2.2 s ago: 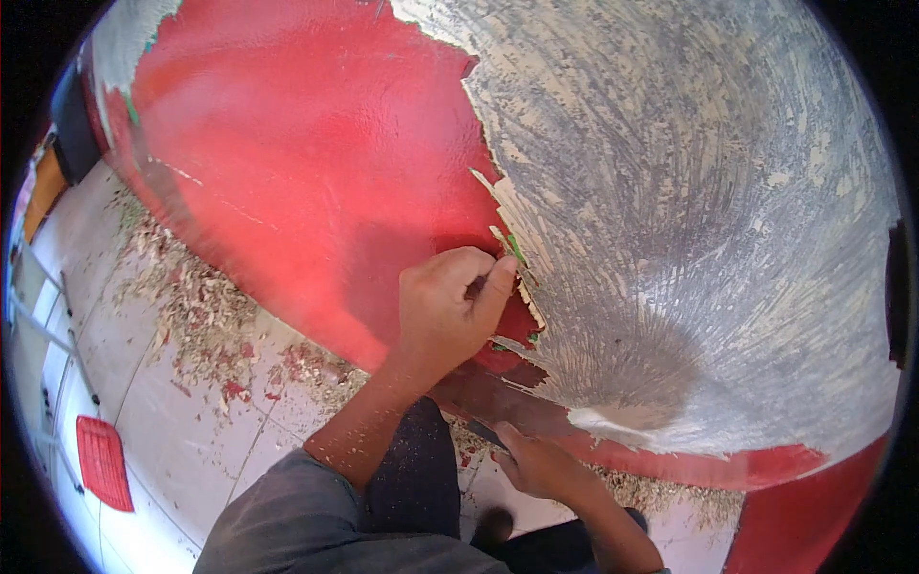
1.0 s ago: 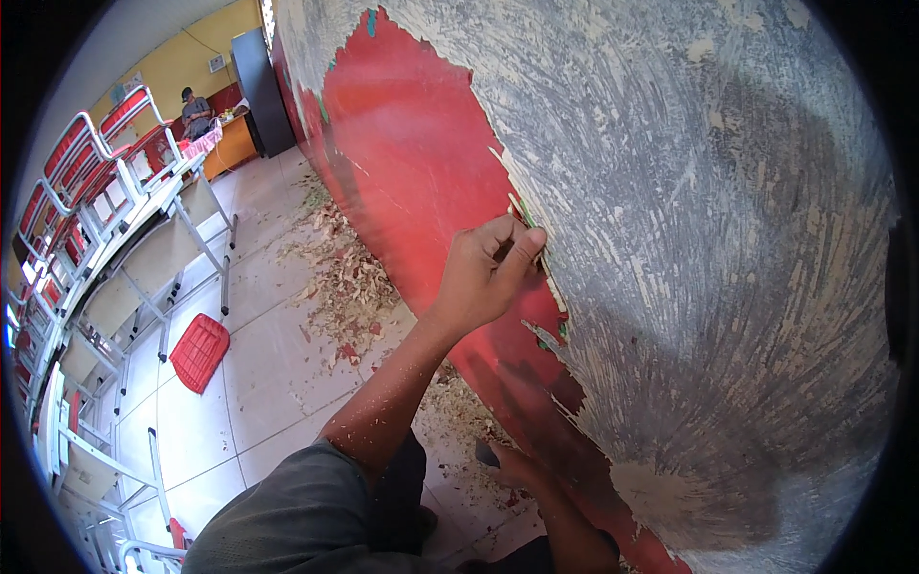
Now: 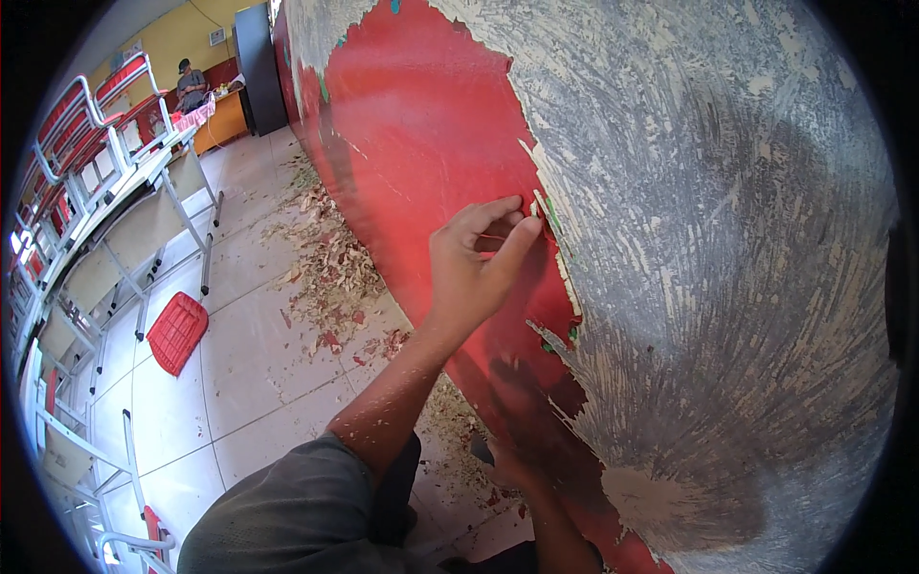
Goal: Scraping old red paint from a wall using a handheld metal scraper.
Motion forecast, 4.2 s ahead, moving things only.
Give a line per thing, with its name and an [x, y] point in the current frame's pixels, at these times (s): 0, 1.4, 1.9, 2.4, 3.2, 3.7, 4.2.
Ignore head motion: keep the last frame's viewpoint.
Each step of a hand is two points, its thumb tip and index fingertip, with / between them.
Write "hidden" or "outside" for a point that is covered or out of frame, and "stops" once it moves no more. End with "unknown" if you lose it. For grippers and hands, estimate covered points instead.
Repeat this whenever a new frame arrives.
metal scraper with pale handle: [482, 451] [492, 452] [489, 454] [500, 454] [496, 453] [499, 456] [501, 460]
left hand: [525, 223]/[516, 206] [546, 288]/[535, 301] [561, 291]/[552, 309] [523, 324]/[504, 336] [539, 285]/[527, 292] [544, 291]/[538, 302] [555, 289]/[551, 303]
right hand: [486, 467]/[488, 437] [504, 470]/[504, 437] [498, 471]/[498, 440] [507, 470]/[509, 440] [494, 471]/[505, 443] stops

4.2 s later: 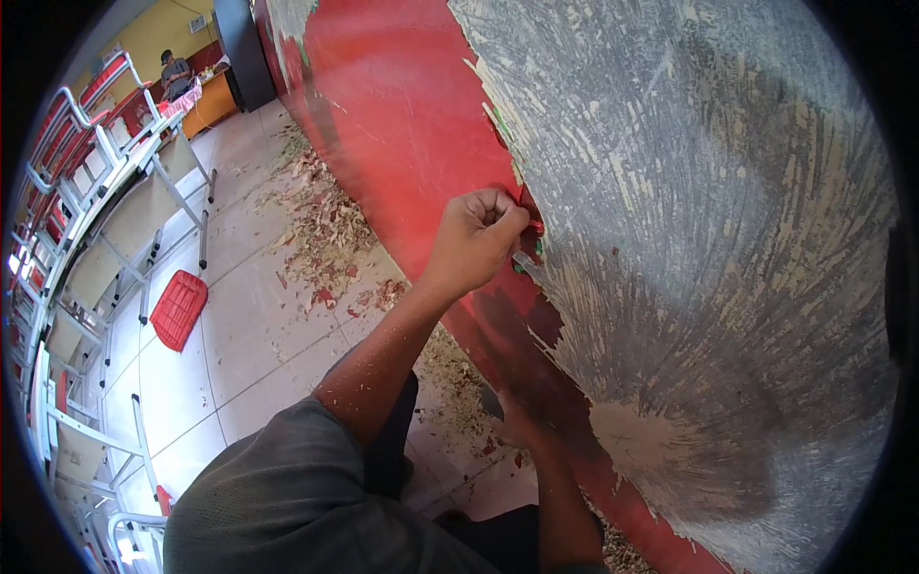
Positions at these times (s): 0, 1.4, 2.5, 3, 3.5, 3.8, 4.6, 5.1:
left hand: [521, 211]/[518, 225] [522, 223]/[518, 221] [488, 247]/[496, 242] [468, 235]/[465, 227] [520, 232]/[514, 240] [519, 234]/[512, 237] [430, 192]/[420, 196] [511, 230]/[499, 232]

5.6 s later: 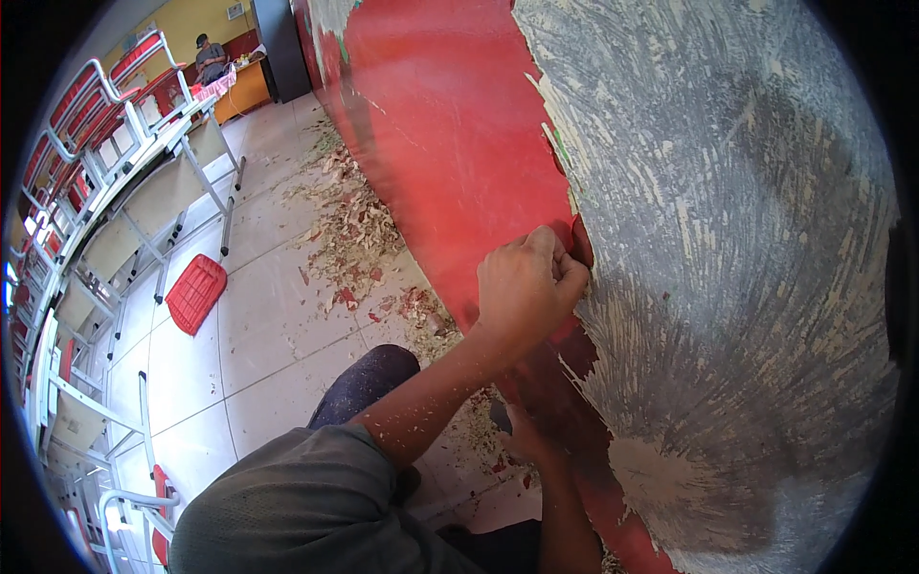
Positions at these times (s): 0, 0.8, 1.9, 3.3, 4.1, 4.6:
metal scraper with pale handle: [501, 418] [499, 416] [455, 367] [632, 307] [651, 295] [643, 285]
left hand: [558, 257]/[545, 261] [569, 258]/[561, 232] [549, 192]/[542, 212] [613, 280]/[640, 322] [625, 258]/[661, 295] [613, 252]/[653, 288]
right hand: [502, 433]/[508, 403] [500, 433]/[507, 402] [458, 393]/[459, 360] [626, 342]/[657, 303] [625, 332]/[669, 290] [619, 321]/[662, 281]

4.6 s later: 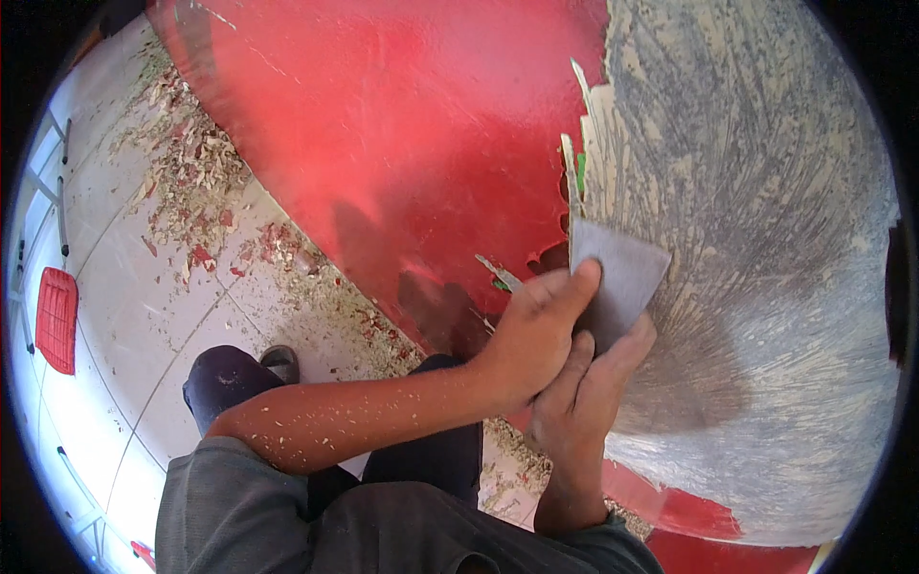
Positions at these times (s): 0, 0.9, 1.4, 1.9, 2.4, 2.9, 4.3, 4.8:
metal scraper with pale handle: [609, 303] [607, 301] [606, 278] [595, 246] [607, 243] [598, 191] [577, 232] [570, 250]
left hand: [583, 266]/[613, 300] [586, 253]/[614, 294] [584, 234]/[608, 280] [577, 201]/[609, 252] [583, 187]/[609, 241] [576, 136]/[608, 192] [558, 193]/[578, 229] [567, 221]/[585, 245]
right hand: [588, 338]/[625, 297] [576, 335]/[620, 296] [571, 322]/[621, 282] [565, 299]/[614, 254] [569, 277]/[622, 232] [567, 239]/[619, 192] [551, 266]/[582, 224] [543, 269]/[566, 216]

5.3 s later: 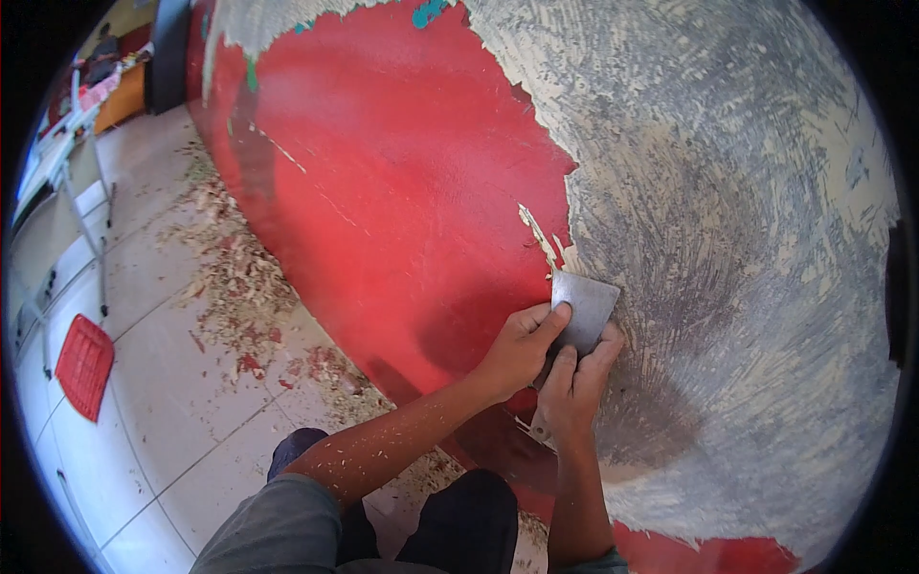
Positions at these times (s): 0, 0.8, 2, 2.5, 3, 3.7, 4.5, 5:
metal scraper with pale handle: [577, 326] [563, 293] [530, 250] [509, 269] [490, 259] [514, 338] [591, 346] [598, 357]
left hand: [564, 305]/[583, 327] [550, 263]/[565, 297] [516, 225]/[514, 271] [506, 244]/[516, 258] [495, 238]/[501, 250] [514, 311]/[529, 319] [582, 325]/[602, 344] [590, 333]/[608, 355]
right hand: [573, 340]/[596, 317] [547, 306]/[594, 287] [521, 262]/[547, 244] [511, 285]/[508, 277] [498, 267]/[489, 265] [515, 350]/[521, 333] [588, 362]/[607, 340] [591, 370]/[611, 353]

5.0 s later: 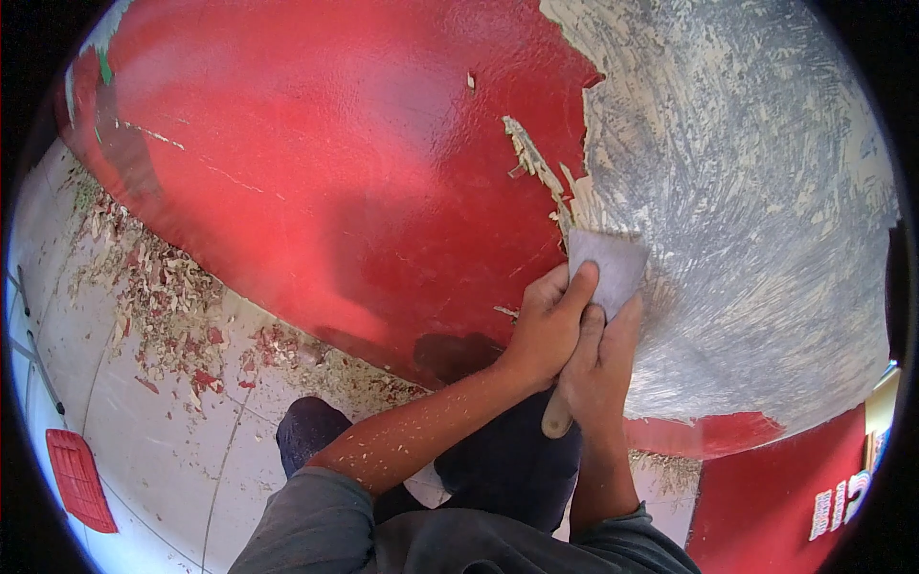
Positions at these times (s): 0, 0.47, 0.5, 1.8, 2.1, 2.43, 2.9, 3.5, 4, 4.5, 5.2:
metal scraper with pale handle: [602, 290] [602, 267] [602, 273] [591, 226] [573, 216] [605, 266] [615, 255] [596, 207] [585, 193] [560, 148] [552, 122]
left hand: [589, 266]/[609, 285] [589, 249]/[607, 270] [589, 251]/[608, 272] [572, 183]/[594, 208] [549, 174]/[566, 204] [590, 235]/[601, 263] [596, 222]/[607, 247] [577, 173]/[594, 212] [573, 149]/[592, 177] [548, 119]/[564, 146] [518, 64]/[532, 100]
right hand: [599, 308]/[612, 281] [602, 287]/[611, 262] [601, 294]/[610, 269] [589, 230]/[591, 216] [569, 232]/[577, 214] [602, 283]/[603, 263] [610, 267]/[615, 250] [588, 224]/[593, 214] [585, 202]/[594, 186] [568, 162]/[566, 150] [533, 116]/[538, 106]

